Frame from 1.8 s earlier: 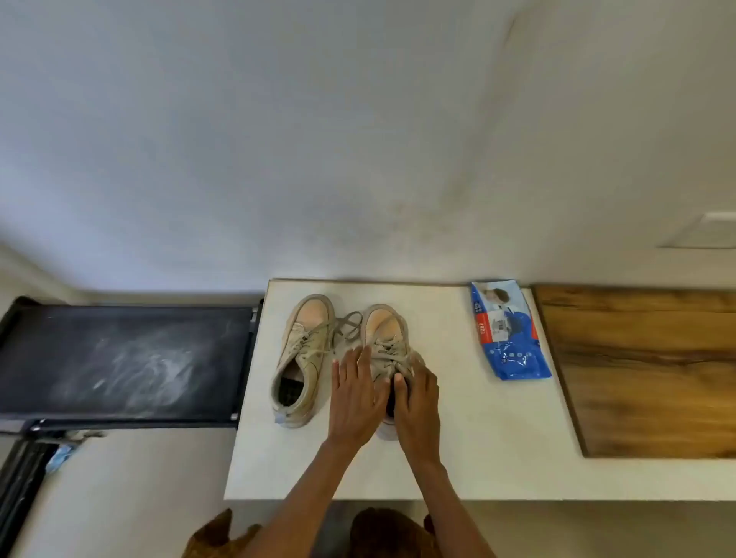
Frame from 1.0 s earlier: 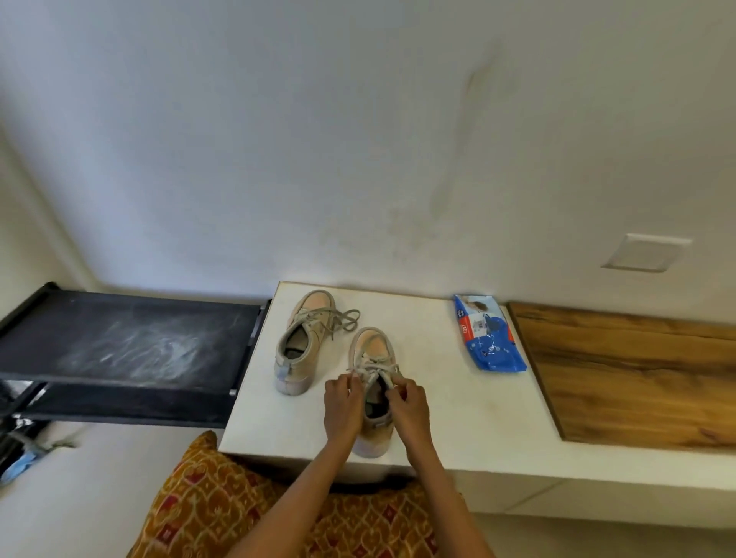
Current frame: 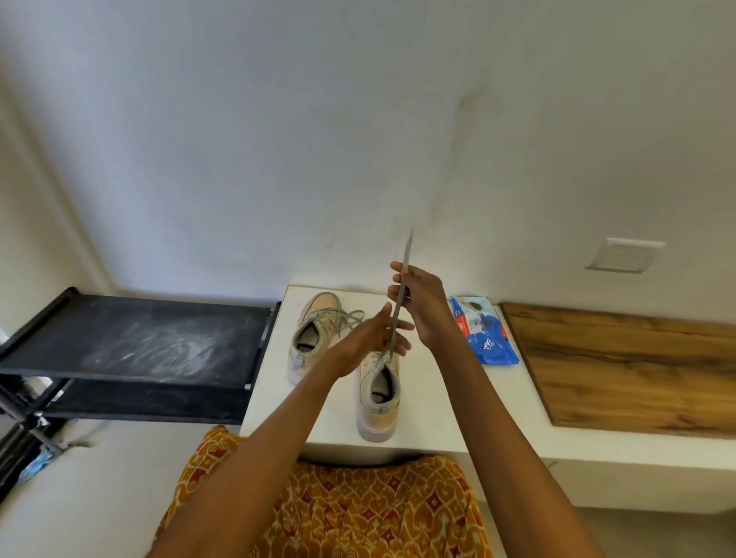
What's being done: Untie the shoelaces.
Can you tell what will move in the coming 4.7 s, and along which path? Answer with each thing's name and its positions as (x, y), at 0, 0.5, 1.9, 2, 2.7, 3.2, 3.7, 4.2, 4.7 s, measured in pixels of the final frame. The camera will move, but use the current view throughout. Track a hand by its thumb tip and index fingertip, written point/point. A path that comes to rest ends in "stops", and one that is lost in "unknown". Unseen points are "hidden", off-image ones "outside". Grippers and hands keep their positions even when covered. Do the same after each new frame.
beige lace-up sneaker: (378, 385) (377, 380) (379, 378) (380, 380) (380, 379) (379, 378) (378, 380) (383, 371) (383, 364)
left hand: (388, 304)/(411, 330) (353, 369)/(351, 372) (394, 405)/(387, 397) (390, 391)/(382, 391) (373, 383)/(365, 369) (373, 385)/(375, 386) (367, 377)/(371, 359) (371, 366)/(381, 351) (464, 330)/(461, 314)
right hand: (402, 275)/(390, 269) (390, 350)/(383, 348) (409, 379)/(416, 379) (406, 392)/(409, 397) (395, 395)/(393, 381) (389, 375)/(390, 358) (394, 380)/(387, 372) (392, 375)/(389, 376) (466, 340)/(463, 341)

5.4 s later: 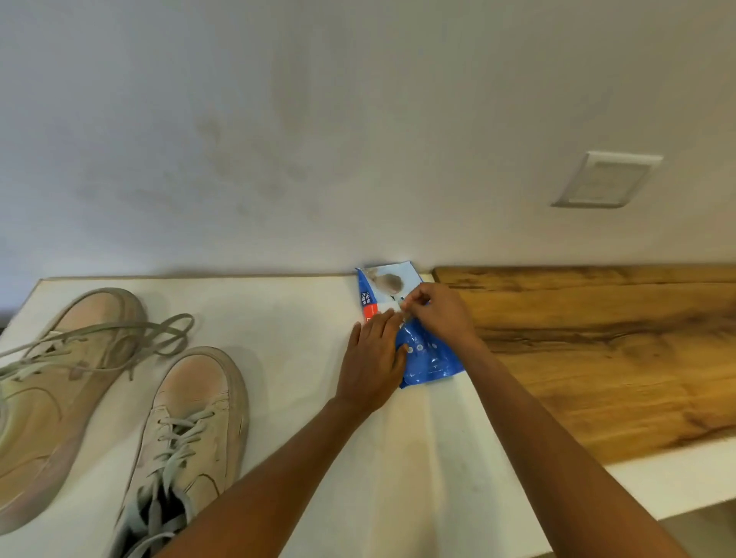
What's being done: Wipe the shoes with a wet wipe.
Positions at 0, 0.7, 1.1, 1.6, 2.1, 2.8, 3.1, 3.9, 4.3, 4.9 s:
beige lace-up sneaker: (184, 460) (184, 460) (184, 460) (184, 460) (184, 460) (184, 460) (184, 460) (159, 516) (171, 520) (186, 515)
white wet wipe: hidden (400, 275) (388, 282) (328, 310) (130, 488) (140, 465) (215, 420) (189, 442) (255, 466) (293, 444)
left hand: (403, 337)/(398, 307) (397, 273)/(401, 285) (369, 252)/(372, 262) (318, 289)/(311, 297) (129, 381)/(105, 343) (132, 488)/(124, 433) (129, 542)/(140, 477) outside/(77, 537) outside/(75, 557) outside/(84, 553)
right hand: (406, 299)/(405, 303) (417, 286)/(422, 283) (404, 333)/(415, 313) (337, 311)/(336, 306) (96, 500)/(125, 485) (170, 447)/(166, 425) (235, 410)/(239, 386) (189, 488)/(186, 461) (258, 476)/(253, 447) (312, 454)/(312, 449)

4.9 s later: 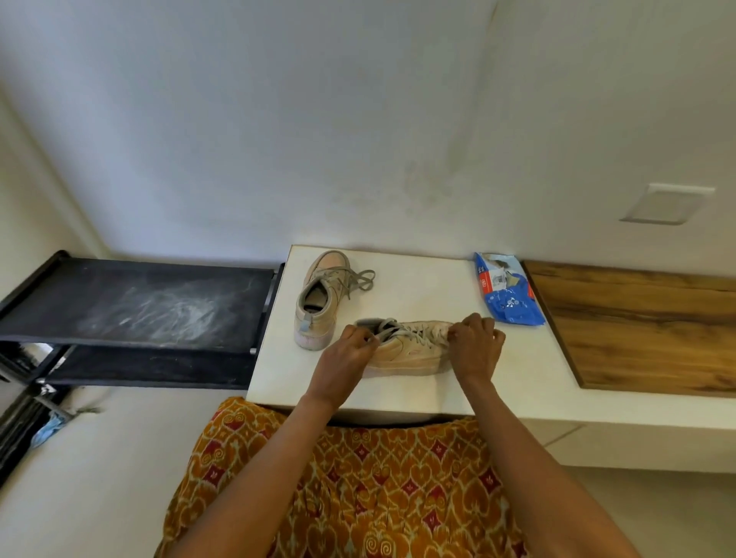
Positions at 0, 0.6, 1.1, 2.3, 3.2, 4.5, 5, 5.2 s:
white wet wipe: (445, 335) (428, 347) (415, 321) (432, 322) (428, 313) (440, 318) (453, 312) (440, 321)
left hand: (365, 360)/(377, 345) (374, 349)/(375, 345) (382, 346)/(377, 348) (384, 363)/(378, 333) (369, 366)/(383, 338) (377, 358)/(383, 334) (381, 353)/(383, 334) (381, 352)/(382, 334)
right hand: (456, 340)/(455, 339) (430, 346)/(432, 342) (421, 323)/(419, 321) (450, 322)/(446, 321) (438, 337)/(431, 327) (448, 327)/(447, 329) (462, 312)/(459, 313) (442, 335)/(440, 335)

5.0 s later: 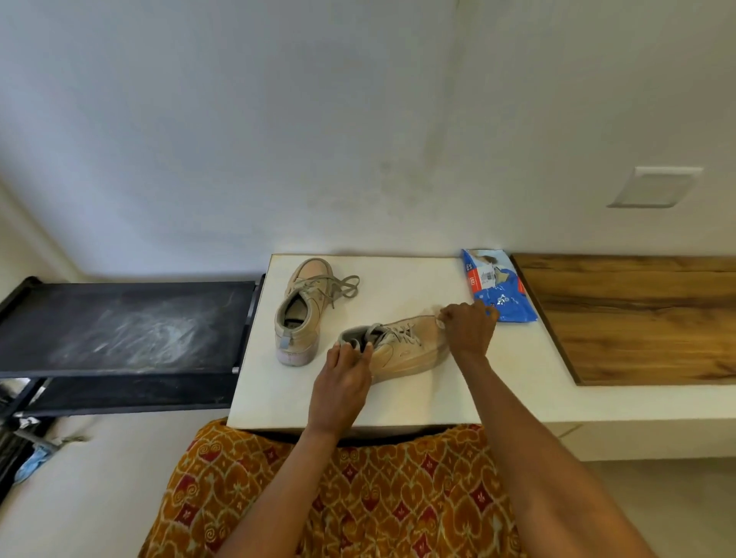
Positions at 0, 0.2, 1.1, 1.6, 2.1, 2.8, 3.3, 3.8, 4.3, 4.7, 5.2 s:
white wet wipe: (440, 315) (427, 326) (433, 322) (439, 327) (436, 333) (437, 314) (444, 317) (443, 327) (405, 366) (388, 375) (400, 343)
right hand: (449, 314)/(446, 316) (430, 340)/(428, 341) (439, 340)/(435, 337) (447, 337)/(441, 335) (440, 335)/(439, 333) (445, 312)/(442, 310) (450, 318)/(448, 316) (454, 331)/(453, 330) (413, 369)/(413, 368) (399, 367)/(394, 363) (404, 349)/(401, 336)

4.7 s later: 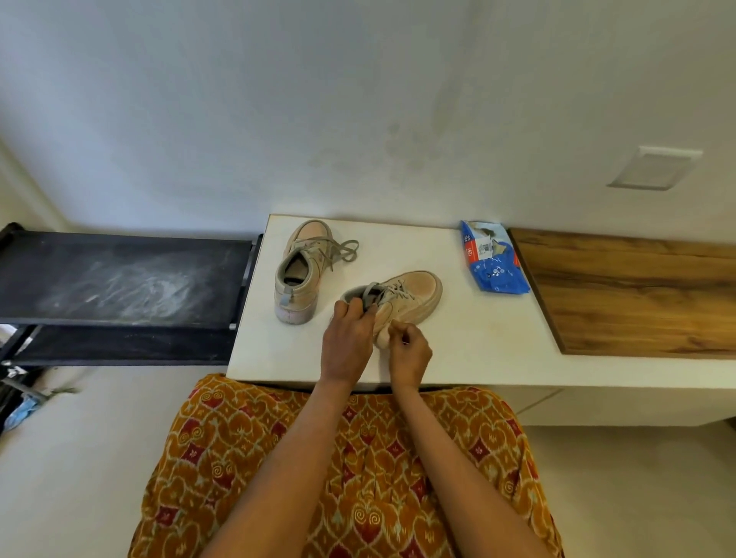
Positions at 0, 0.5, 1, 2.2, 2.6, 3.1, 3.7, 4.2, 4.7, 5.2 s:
beige lace-up sneaker: (393, 303) (392, 302) (392, 301) (384, 299) (386, 298) (384, 295) (392, 323) (393, 308) (389, 323) (387, 323)
white wet wipe: (385, 336) (399, 307) (393, 304) (404, 297) (404, 314) (398, 301) (432, 280) (363, 323) (398, 310) (401, 306)
left hand: (365, 323)/(371, 313) (364, 323)/(372, 312) (366, 325)/(370, 314) (376, 335)/(378, 329) (378, 329)/(377, 327) (381, 335)/(378, 329) (354, 328)/(357, 325) (343, 325)/(345, 319) (351, 325)/(354, 321) (350, 328)/(353, 325)
right hand: (396, 329)/(392, 325) (402, 312)/(400, 299) (395, 307)/(395, 295) (411, 299)/(405, 290) (415, 317)/(408, 306) (405, 303)/(397, 300) (444, 279)/(439, 273) (375, 323)/(365, 313) (406, 315)/(402, 299) (415, 310)/(408, 299)

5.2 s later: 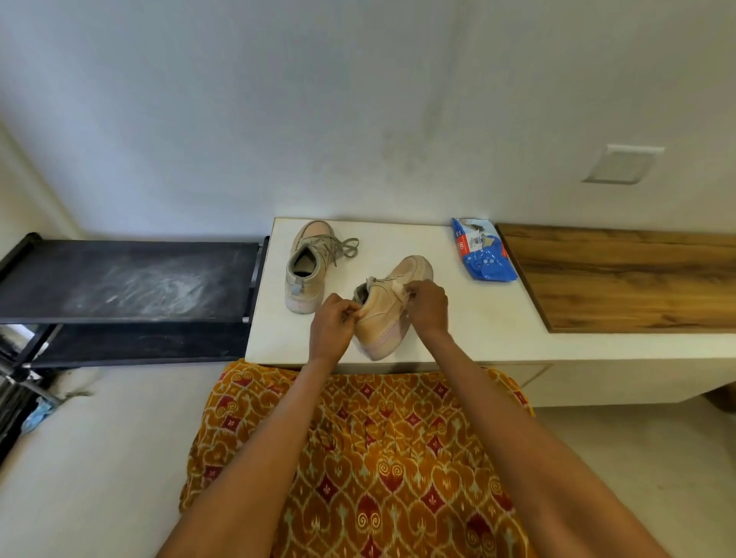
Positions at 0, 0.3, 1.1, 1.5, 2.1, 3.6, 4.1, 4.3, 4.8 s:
beige lace-up sneaker: (390, 306) (380, 296) (374, 304) (377, 304) (377, 300) (378, 298) (374, 291) (378, 296) (381, 297)
white wet wipe: (401, 292) (357, 325) (373, 284) (374, 279) (378, 295) (399, 257) (370, 297) (382, 278) (390, 292)
right hand: (415, 294)/(408, 285) (368, 339)/(363, 325) (379, 285)/(374, 283) (384, 283)/(379, 279) (383, 304)/(381, 297) (409, 251)/(407, 253) (379, 298)/(380, 299) (392, 276)/(391, 271) (396, 285)/(396, 288)

